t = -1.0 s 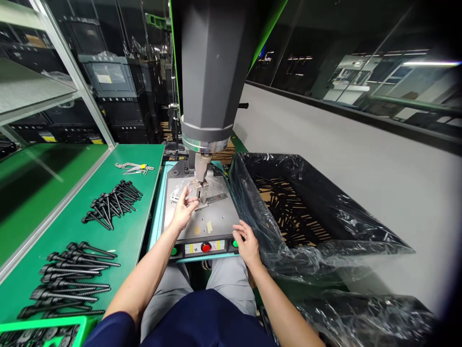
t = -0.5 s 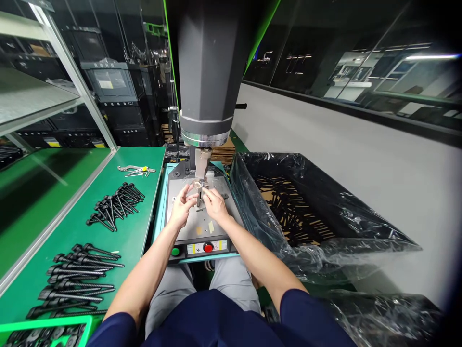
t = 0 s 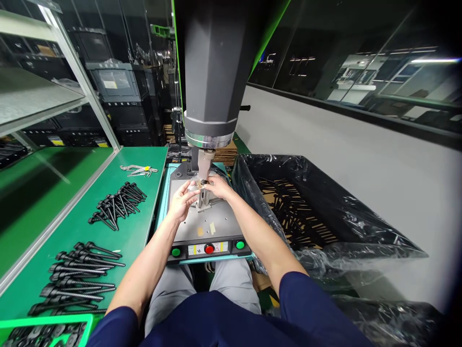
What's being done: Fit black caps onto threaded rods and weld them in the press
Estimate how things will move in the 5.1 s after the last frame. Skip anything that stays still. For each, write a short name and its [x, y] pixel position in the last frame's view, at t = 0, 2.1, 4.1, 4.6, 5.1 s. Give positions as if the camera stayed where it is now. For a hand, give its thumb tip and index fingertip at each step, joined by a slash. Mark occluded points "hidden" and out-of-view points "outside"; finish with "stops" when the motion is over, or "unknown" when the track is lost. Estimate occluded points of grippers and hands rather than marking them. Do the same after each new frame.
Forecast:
clear plastic film: [198, 187] [205, 193] stops
black threaded rod with cap: [204, 186] [129, 203] hidden hidden hidden
black cap: hidden hidden hidden outside [123, 264]
left hand: [195, 192]/[190, 181] [137, 203]/[135, 203] outside outside [119, 267]/[117, 261]
right hand: [204, 185]/[201, 182] [206, 235]/[205, 232] unknown

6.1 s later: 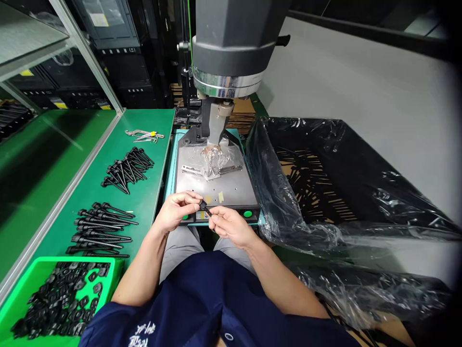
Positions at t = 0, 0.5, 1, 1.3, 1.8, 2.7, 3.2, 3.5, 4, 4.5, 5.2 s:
clear plastic film: [212, 159] [212, 159] [212, 159] [212, 158] [207, 158] [206, 162] [208, 159] [208, 160] [207, 159] [206, 160] [204, 164]
black threaded rod: [210, 214] [223, 226] [229, 184] [220, 169] [212, 159] [213, 158] [213, 158] [213, 158] [213, 158] [213, 158] hidden
black cap: [202, 204] [215, 203] [228, 173] [219, 163] [213, 150] stops
left hand: [201, 207]/[198, 206] [214, 204]/[212, 202] [207, 184]/[207, 172] [204, 179]/[205, 167] [202, 175]/[203, 164] [203, 178]/[201, 169] [203, 172]/[200, 164] [201, 172]/[198, 164] [201, 175]/[199, 168] [201, 177]/[199, 173] [181, 214]/[172, 205]
right hand: [211, 216]/[208, 215] [215, 209]/[211, 205] [227, 177]/[229, 172] [217, 166]/[217, 160] [210, 152]/[212, 147] [236, 143]/[232, 146] [235, 142]/[235, 142] [231, 141]/[231, 143] [230, 145]/[231, 147] [236, 143]/[232, 148] [247, 205]/[256, 195]

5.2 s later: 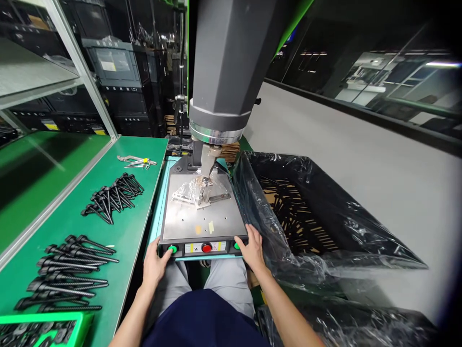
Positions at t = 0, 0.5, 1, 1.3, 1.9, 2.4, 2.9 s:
left hand: [169, 247]/[159, 236] [170, 246]/[161, 236] [172, 247]/[162, 235] [170, 244]/[158, 232] [199, 207]/[192, 194] [193, 201]/[193, 192] [192, 200]/[192, 192]
right hand: [237, 236]/[245, 224] [240, 245]/[246, 228] [238, 244]/[247, 228] [238, 244]/[246, 228] [245, 234]/[246, 227] [209, 194]/[207, 186] [208, 181]/[207, 178]

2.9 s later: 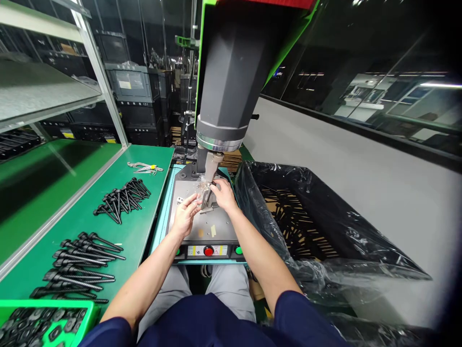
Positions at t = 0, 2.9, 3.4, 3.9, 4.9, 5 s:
black threaded rod: hidden hidden hidden [263, 279] [212, 248] [212, 247]
black cap: hidden hidden [79, 279] [193, 243] [202, 243] [203, 242]
left hand: [197, 202]/[197, 195] outside [84, 279]/[81, 279] [194, 248]/[195, 239] [200, 242]/[203, 235] [202, 245]/[205, 234]

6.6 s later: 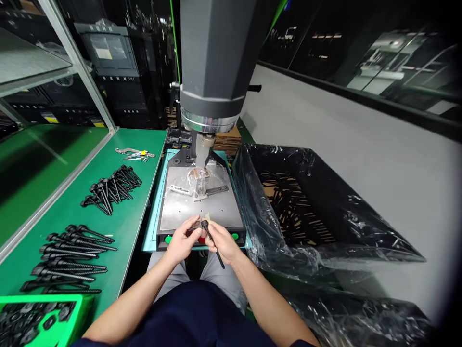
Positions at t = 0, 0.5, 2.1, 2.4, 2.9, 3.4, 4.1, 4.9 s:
black threaded rod: [215, 249] [202, 193] [196, 179] hidden hidden hidden hidden hidden
black cap: [204, 225] [207, 180] [200, 172] [200, 172] [200, 172] [200, 172] [200, 172] hidden
left hand: [201, 228]/[201, 216] [188, 201]/[192, 199] [182, 198]/[185, 193] [192, 216]/[196, 210] [195, 214]/[198, 206] [195, 211]/[197, 202] unknown
right hand: [207, 223]/[202, 225] [203, 183]/[206, 177] [215, 156]/[221, 156] [225, 175]/[232, 169] [229, 177]/[235, 172] [229, 178]/[233, 174] [236, 232]/[245, 220] [236, 236]/[246, 221]

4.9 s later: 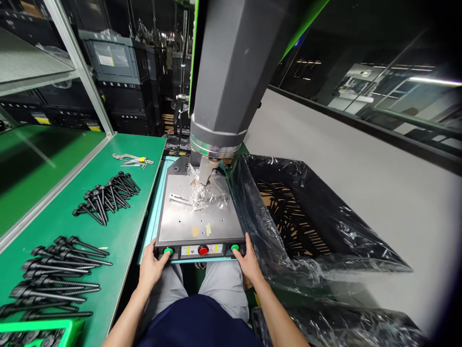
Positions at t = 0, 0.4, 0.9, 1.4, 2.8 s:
black threaded rod: hidden hidden hidden [204, 193] [190, 248]
black cap: hidden hidden hidden [204, 184] [187, 237]
left hand: [168, 249]/[157, 238] [168, 247]/[157, 235] [204, 231]/[203, 216] [206, 220]/[202, 200] [190, 251]/[193, 249]
right hand: [236, 248]/[246, 232] [236, 247]/[245, 233] [215, 228]/[214, 224] [205, 195]/[207, 184] [182, 247]/[186, 233]

